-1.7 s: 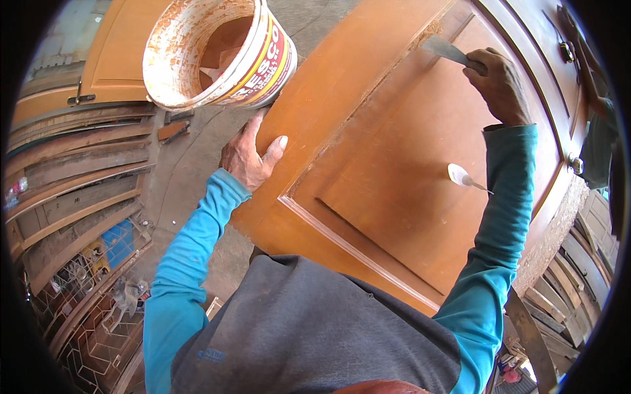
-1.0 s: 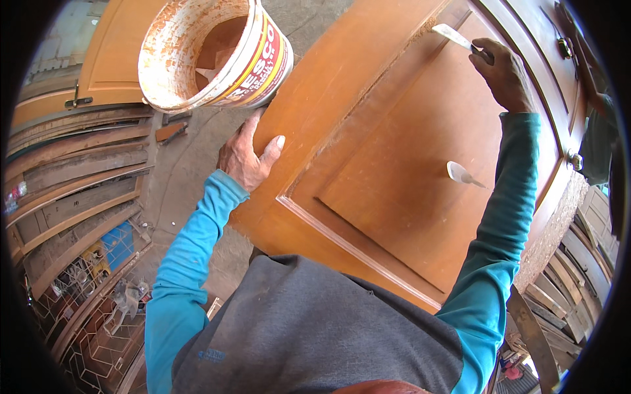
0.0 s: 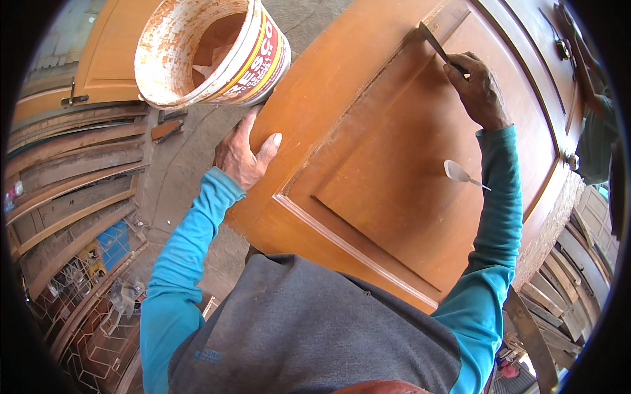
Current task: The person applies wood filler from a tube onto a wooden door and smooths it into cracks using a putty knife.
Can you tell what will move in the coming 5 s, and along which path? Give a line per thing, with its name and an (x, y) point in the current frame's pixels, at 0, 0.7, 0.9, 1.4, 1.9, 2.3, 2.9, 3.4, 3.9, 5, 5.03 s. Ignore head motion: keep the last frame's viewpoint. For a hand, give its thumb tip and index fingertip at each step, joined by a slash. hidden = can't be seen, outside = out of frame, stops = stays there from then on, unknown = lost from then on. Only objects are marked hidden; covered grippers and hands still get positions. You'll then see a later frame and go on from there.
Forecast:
metal putty knife with wooden handle: (442, 52) (440, 60) (443, 63) (427, 65) (437, 60) (438, 60) (435, 61) (426, 78) (421, 73) (477, 47) (479, 44)
right hand: (450, 64)/(449, 59) (449, 75)/(447, 66) (457, 82)/(453, 70) (448, 84)/(438, 70) (456, 81)/(448, 67) (448, 76)/(444, 66) (445, 74)/(443, 66) (441, 92)/(435, 80) (445, 93)/(435, 80) (476, 58)/(473, 46) (477, 55)/(474, 42)

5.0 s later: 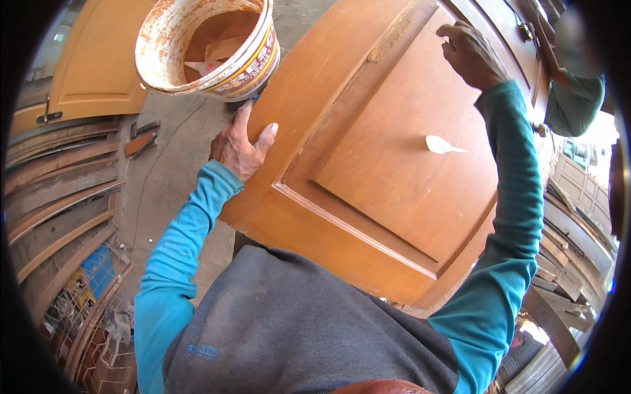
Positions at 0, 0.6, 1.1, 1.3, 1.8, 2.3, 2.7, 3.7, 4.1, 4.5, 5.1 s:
metal putty knife with wooden handle: (446, 34) (421, 27) (390, 59) (391, 65) (457, 60) (424, 85) (402, 72) (389, 77) (407, 68) (402, 57) (387, 82)
left hand: (274, 128)/(252, 99) (282, 142)/(267, 103) (285, 145)/(271, 104) (284, 145)/(270, 104) (281, 139)/(270, 107) (270, 130)/(252, 104) (264, 129)/(247, 110) (266, 130)/(250, 109) (269, 128)/(252, 108) (275, 130)/(260, 109) (280, 137)/(262, 118)
right hand: (444, 43)/(441, 33) (428, 29)/(438, 32) (391, 57)/(409, 63) (400, 66)/(416, 71) (473, 70)/(469, 58) (441, 98)/(433, 88) (420, 82)/(410, 74) (410, 92)/(414, 86) (430, 76)/(422, 64) (413, 71)/(413, 70) (392, 96)/(393, 95)

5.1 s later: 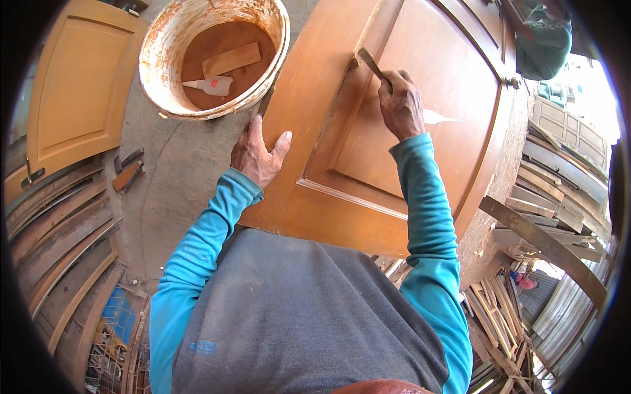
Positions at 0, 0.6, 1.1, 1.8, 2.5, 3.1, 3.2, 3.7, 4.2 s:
metal putty knife with wooden handle: (375, 68) (373, 71) (366, 84) (376, 69) (357, 92) (339, 83) (332, 91) (367, 101) (347, 108)
left hand: (287, 136)/(263, 121) (287, 135)/(266, 121) (286, 134)/(264, 119) (291, 134)/(265, 115) (279, 129)/(265, 115) (270, 124)/(259, 106) (269, 121)/(256, 98) (273, 127)/(260, 101) (279, 131)/(264, 114)
right hand: (381, 80)/(381, 78) (381, 84)/(381, 79) (373, 97)/(371, 91) (382, 83)/(380, 76) (360, 107)/(359, 104) (344, 106)/(343, 101) (343, 109)/(341, 105) (373, 117)/(367, 101) (355, 120)/(352, 109)

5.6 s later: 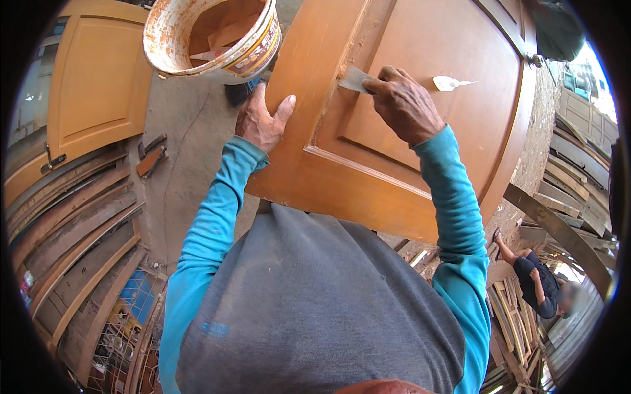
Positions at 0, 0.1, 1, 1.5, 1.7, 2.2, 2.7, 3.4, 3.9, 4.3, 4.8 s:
metal putty knife with wooden handle: (362, 83) (357, 79) (357, 80) (364, 78) (360, 78) (388, 30) (383, 35) (358, 53) (388, 78) (368, 70) (350, 65)
left hand: (292, 99)/(275, 85) (290, 98)/(273, 85) (294, 97)/(275, 85) (293, 97)/(272, 85) (292, 97)/(271, 85) (292, 96)/(272, 81) (295, 99)/(273, 84) (306, 103)/(285, 81) (307, 102)/(281, 81) (294, 98)/(272, 82) (287, 100)/(270, 86)
right hand: (381, 96)/(374, 91) (374, 93)/(369, 91) (373, 88)/(367, 82) (381, 89)/(375, 80) (380, 89)/(374, 81) (398, 44)/(394, 34) (394, 47)/(394, 39) (366, 67)/(374, 70) (400, 93)/(401, 81) (383, 87)/(384, 77) (364, 90)/(363, 72)

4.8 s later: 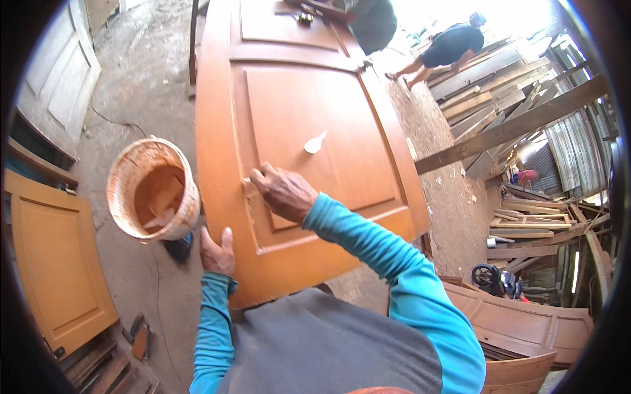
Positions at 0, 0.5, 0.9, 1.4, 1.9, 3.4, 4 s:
metal putty knife with wooden handle: (249, 180) (255, 184) (260, 187) (266, 191) hidden (257, 209) (264, 211)
left hand: (224, 230)/(206, 226) (230, 227)/(212, 220) (233, 229)/(216, 218) (235, 228)/(218, 216) (228, 229)/(213, 216) (235, 228)/(217, 217) (234, 229)/(218, 218)
right hand: (267, 190)/(260, 179) (248, 200)/(253, 193) (243, 216)/(256, 210) (264, 190)/(277, 189) (233, 217)/(242, 210) (257, 226)/(258, 216) (270, 232)/(265, 220)

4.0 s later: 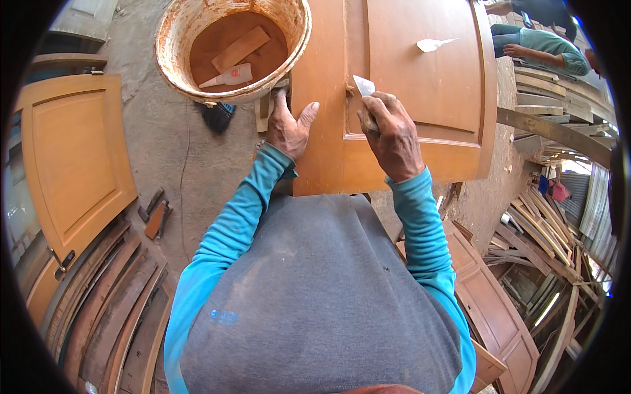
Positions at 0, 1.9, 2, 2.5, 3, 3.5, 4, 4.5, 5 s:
metal putty knife with wooden handle: (367, 94) (391, 79) (395, 80) (398, 58) outside outside (386, 41) (365, 24) (358, 21)
left hand: (316, 105)/(294, 88) (314, 104)/(289, 88) (312, 104)/(282, 83) (299, 101)/(269, 89) (305, 98)/(274, 92) (308, 99)/(278, 92) (301, 100)/(272, 93) (304, 99)/(274, 94) (308, 98)/(274, 93)
right hand: (366, 119)/(368, 104) (395, 79)/(393, 76) (402, 89)/(398, 81) (405, 70)/(403, 54) outside (367, 7)/outside (391, 46)/(387, 32) (366, 21)/(369, 7) (357, 17)/(366, 7)

